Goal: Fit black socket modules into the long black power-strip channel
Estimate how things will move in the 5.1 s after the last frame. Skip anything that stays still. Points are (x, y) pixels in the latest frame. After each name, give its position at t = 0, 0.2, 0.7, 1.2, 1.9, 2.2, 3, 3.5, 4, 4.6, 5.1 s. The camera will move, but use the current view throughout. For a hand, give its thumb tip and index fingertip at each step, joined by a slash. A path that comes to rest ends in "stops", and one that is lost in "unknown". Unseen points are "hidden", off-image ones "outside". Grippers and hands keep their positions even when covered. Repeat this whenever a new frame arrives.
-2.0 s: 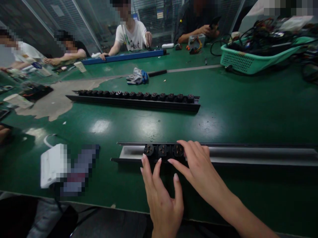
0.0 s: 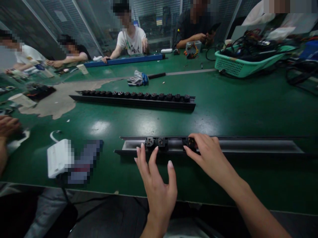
black socket module: (189, 142) (191, 142) (193, 143) (195, 141) (202, 142) (206, 142) (215, 141) (216, 142) (218, 142) stops
left hand: (168, 163)/(159, 147) (168, 150)/(159, 136) (169, 148)/(160, 137) stops
right hand: (186, 146)/(187, 142) (187, 147)/(188, 141) (189, 146)/(191, 142) (194, 145)/(194, 142) (199, 146)/(199, 142) (203, 146)/(205, 143) (211, 146)/(212, 143) (212, 145)/(213, 140) (213, 143)/(214, 140) (214, 143)/(216, 139) (217, 145)/(218, 139)

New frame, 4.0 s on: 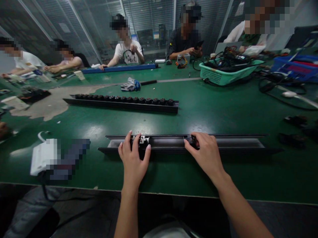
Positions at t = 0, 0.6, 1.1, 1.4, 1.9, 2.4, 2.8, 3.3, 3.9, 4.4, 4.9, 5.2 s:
black socket module: (192, 140) (194, 140) (194, 140) (193, 141) (196, 140) (197, 140) (201, 140) (204, 139) (205, 139) (205, 138) (208, 139) (211, 139)
right hand: (186, 141)/(189, 138) (188, 141)/(191, 138) (189, 143)/(192, 138) (189, 143)/(193, 138) (191, 142)/(195, 138) (192, 141)/(196, 138) (196, 140)/(199, 138) (199, 139)/(201, 137) (200, 141)/(203, 137) (201, 142)/(206, 138) (205, 141)/(209, 138) (207, 140)/(212, 137)

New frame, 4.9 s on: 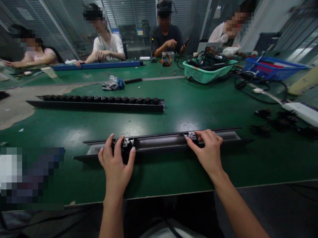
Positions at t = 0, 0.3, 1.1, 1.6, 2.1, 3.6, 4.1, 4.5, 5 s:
black socket module: (192, 137) (195, 137) (201, 136) (204, 136) (209, 137) (213, 135) (219, 136) (222, 136) (227, 135)
right hand: (189, 139)/(193, 136) (191, 138)/(196, 135) (196, 139)/(201, 135) (199, 138)/(203, 134) (202, 136)/(207, 133) (206, 138)/(213, 134) (211, 136)/(218, 136) (215, 135)/(221, 136) (220, 135)/(226, 135)

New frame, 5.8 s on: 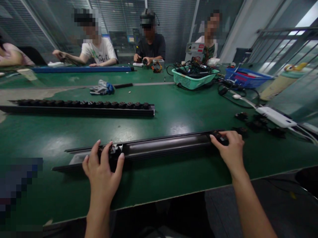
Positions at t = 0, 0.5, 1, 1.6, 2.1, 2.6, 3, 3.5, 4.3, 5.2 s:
black socket module: (220, 137) (222, 137) (229, 136) (281, 140) (266, 140) hidden hidden hidden hidden hidden
black socket module: (116, 149) (116, 149) (116, 149) (116, 149) (116, 149) (116, 149) (116, 149) (116, 149) (119, 153) (125, 152)
left hand: (122, 156)/(113, 143) (122, 156)/(113, 143) (122, 156)/(113, 143) (122, 156)/(113, 143) (122, 156)/(113, 143) (122, 156)/(113, 143) (121, 157)/(112, 146) (109, 160)/(105, 150) (112, 163)/(105, 150) (111, 166)/(107, 150)
right hand: (212, 137)/(218, 136) (216, 137)/(221, 135) (223, 135)/(228, 134) (269, 137)/(277, 140) (255, 138)/(266, 139) unknown

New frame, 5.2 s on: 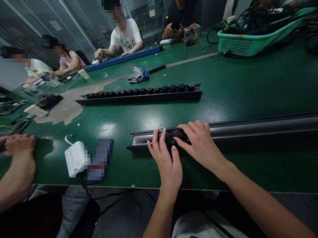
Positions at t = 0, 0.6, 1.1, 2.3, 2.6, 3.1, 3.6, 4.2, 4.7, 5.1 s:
black socket module: (178, 134) (182, 134) (185, 133) (187, 133) (189, 133) (192, 133) (193, 132) (194, 131) (196, 131) (200, 131)
right hand: (178, 138)/(178, 130) (181, 137)/(181, 131) (183, 136)/(183, 131) (184, 135)/(186, 131) (185, 134)/(187, 131) (187, 134)/(189, 130) (188, 133)/(191, 131) (188, 135)/(194, 129) (191, 133)/(196, 129) (194, 132)/(200, 130)

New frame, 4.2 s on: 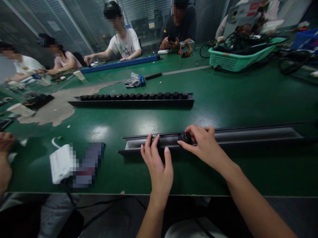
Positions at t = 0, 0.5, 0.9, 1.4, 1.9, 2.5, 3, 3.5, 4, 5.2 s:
black socket module: (186, 138) (188, 137) (191, 137) (193, 137) (196, 136) (201, 135) (204, 136) (205, 136) (210, 135) (223, 134)
right hand: (180, 141)/(185, 135) (183, 139)/(187, 135) (186, 138)/(191, 136) (187, 138)/(192, 136) (189, 139)/(195, 136) (194, 138)/(201, 135) (197, 138)/(203, 135) (199, 138)/(205, 135) (202, 138)/(209, 135) (215, 137)/(221, 133)

